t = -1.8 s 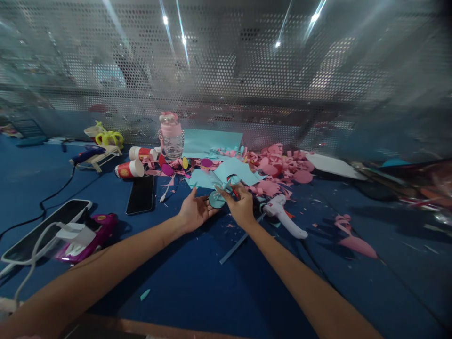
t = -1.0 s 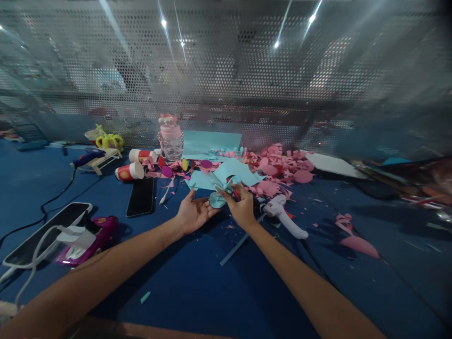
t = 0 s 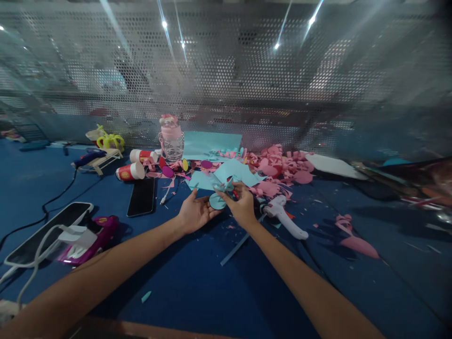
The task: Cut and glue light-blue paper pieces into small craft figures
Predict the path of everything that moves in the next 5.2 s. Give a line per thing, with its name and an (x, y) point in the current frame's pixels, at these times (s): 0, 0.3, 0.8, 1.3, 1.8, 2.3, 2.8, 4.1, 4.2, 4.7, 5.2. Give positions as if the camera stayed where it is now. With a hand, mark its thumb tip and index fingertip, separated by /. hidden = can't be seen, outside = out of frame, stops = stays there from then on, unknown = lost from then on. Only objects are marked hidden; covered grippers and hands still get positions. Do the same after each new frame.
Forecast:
light-blue paper bicycle figure: (222, 194) (223, 193) (223, 193) (223, 193) (221, 194) (221, 195) (222, 192) (227, 187) (229, 173) (223, 162) (231, 149)
left hand: (199, 187)/(218, 192) (199, 187)/(218, 192) (199, 187)/(218, 192) (199, 187)/(217, 192) (210, 199)/(214, 196) (210, 199)/(213, 197) (202, 190)/(217, 194) (200, 189)/(218, 193) (199, 188)/(218, 193) (200, 188)/(218, 193) (204, 189)/(220, 195)
right hand: (219, 193)/(225, 186) (218, 192)/(219, 187) (218, 192)/(219, 188) (217, 194)/(218, 191) (218, 193)/(218, 191) (216, 194)/(218, 193) (219, 192)/(219, 189) (220, 186)/(223, 186) (223, 175)/(226, 176) (212, 168)/(221, 171) (213, 160)/(216, 158)

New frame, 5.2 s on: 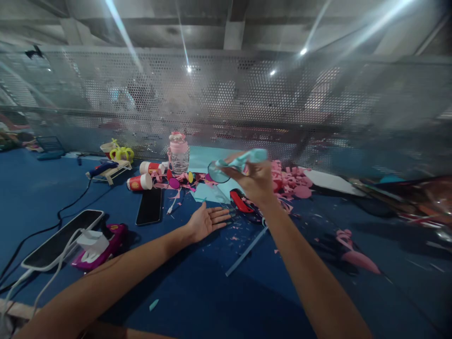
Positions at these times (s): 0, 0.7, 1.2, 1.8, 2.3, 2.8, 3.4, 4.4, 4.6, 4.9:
light-blue paper bicycle figure: (234, 165) (226, 183) (221, 178) (220, 185) (217, 193) (217, 194) (216, 193) (217, 195) stops
left hand: (208, 201)/(224, 206) (218, 210)/(219, 213) (220, 214)/(224, 211) (215, 212)/(220, 206) (209, 209)/(209, 201) (208, 209)/(208, 203) (210, 203)/(212, 196) (207, 204)/(212, 199) (207, 204)/(211, 198) (201, 196)/(209, 197)
right hand: (219, 174)/(221, 172) (216, 182)/(220, 183) (214, 182)/(217, 181) (214, 184)/(216, 184) (212, 192)/(212, 190) (212, 193)/(213, 193) (212, 190)/(215, 192) (218, 181)/(220, 179) (217, 182)/(219, 179) (215, 183)/(216, 179)

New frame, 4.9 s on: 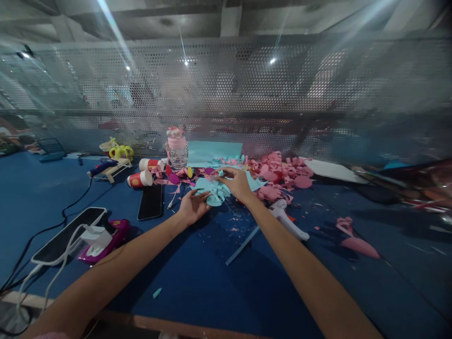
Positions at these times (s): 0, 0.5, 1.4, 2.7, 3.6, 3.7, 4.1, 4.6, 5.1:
left hand: (200, 190)/(208, 190) (198, 188)/(212, 189) (200, 187)/(215, 187) (204, 189)/(218, 190) (199, 187)/(215, 190) (199, 187)/(216, 189) (207, 190)/(219, 189) (207, 190)/(216, 193) (219, 201)/(217, 202)
right hand: (214, 176)/(214, 172) (217, 173)/(217, 170) (218, 172)/(225, 177) (218, 172)/(229, 178) (218, 175)/(217, 167) (217, 176)/(216, 168) (218, 174)/(218, 176) (222, 172)/(222, 172) (218, 178)/(222, 180)

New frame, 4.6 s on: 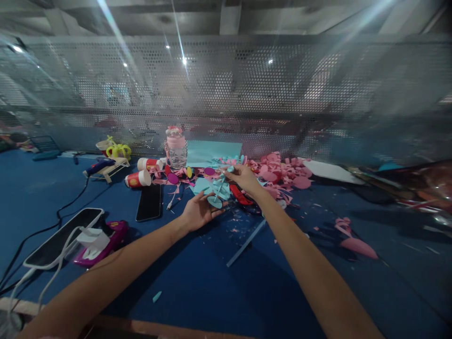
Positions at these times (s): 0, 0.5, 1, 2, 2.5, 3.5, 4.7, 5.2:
left hand: (207, 190)/(216, 194) (219, 202)/(217, 203) (220, 201)/(215, 205) (219, 202)/(213, 203) (218, 200)/(213, 202) (197, 184)/(212, 189) (193, 186)/(210, 190) (189, 185)/(210, 187)
right hand: (223, 172)/(223, 172) (218, 179)/(222, 180) (221, 172)/(221, 177) (217, 173)/(216, 176) (212, 176)/(214, 175) (223, 171)/(228, 168) (216, 171)/(223, 174) (212, 180)/(220, 178)

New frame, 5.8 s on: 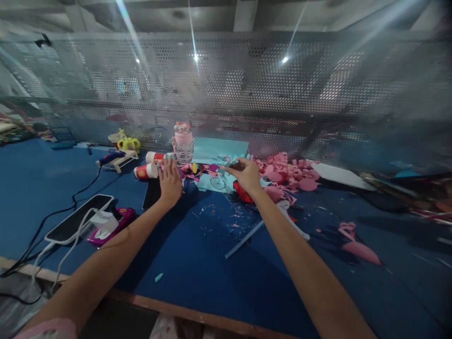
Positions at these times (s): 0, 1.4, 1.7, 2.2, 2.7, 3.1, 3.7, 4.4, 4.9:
left hand: (183, 175)/(178, 161) (196, 188)/(211, 189) (194, 186)/(208, 186) (199, 186)/(210, 186) (198, 185)/(210, 186) (198, 183)/(216, 189) stops
right hand: (223, 167)/(231, 169) (221, 175)/(226, 174) (222, 174)/(228, 174) (219, 173)/(222, 174) (215, 174)/(221, 175) (214, 175)/(220, 175) (213, 177)/(220, 176) (213, 178)/(221, 177) (212, 181)/(220, 179)

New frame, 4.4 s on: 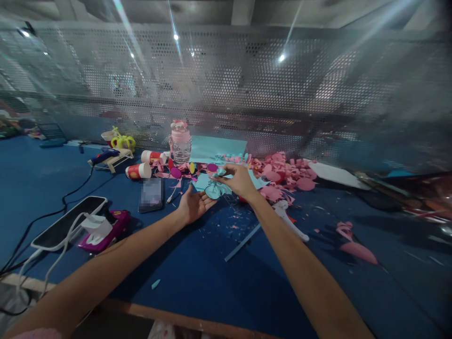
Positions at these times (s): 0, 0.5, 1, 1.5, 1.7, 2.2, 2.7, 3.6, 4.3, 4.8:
light-blue paper bicycle figure: (216, 185) (215, 186) (213, 187) (213, 189) (213, 189) (217, 192) (215, 197) (241, 171) (238, 174) (238, 174)
cut light-blue paper sheet: (201, 183) (201, 183) (201, 183) (201, 183) (201, 183) (201, 183) (201, 183) (201, 183) (219, 185) (213, 187)
left hand: (192, 184)/(212, 186) (193, 184)/(212, 188) (203, 189)/(209, 188) (211, 194)/(212, 195) (212, 194)/(212, 195) (195, 185)/(208, 188) (193, 186)/(205, 187) (208, 196)/(207, 182) (204, 179)/(207, 175) (199, 180)/(205, 178)
right hand: (211, 179)/(219, 178) (210, 182)/(218, 180) (211, 184)/(216, 181) (208, 189)/(212, 186) (208, 189)/(212, 186) (221, 177)/(226, 178) (213, 184)/(219, 183) (247, 159)/(249, 165) (222, 198)/(223, 189) (223, 195)/(223, 188)

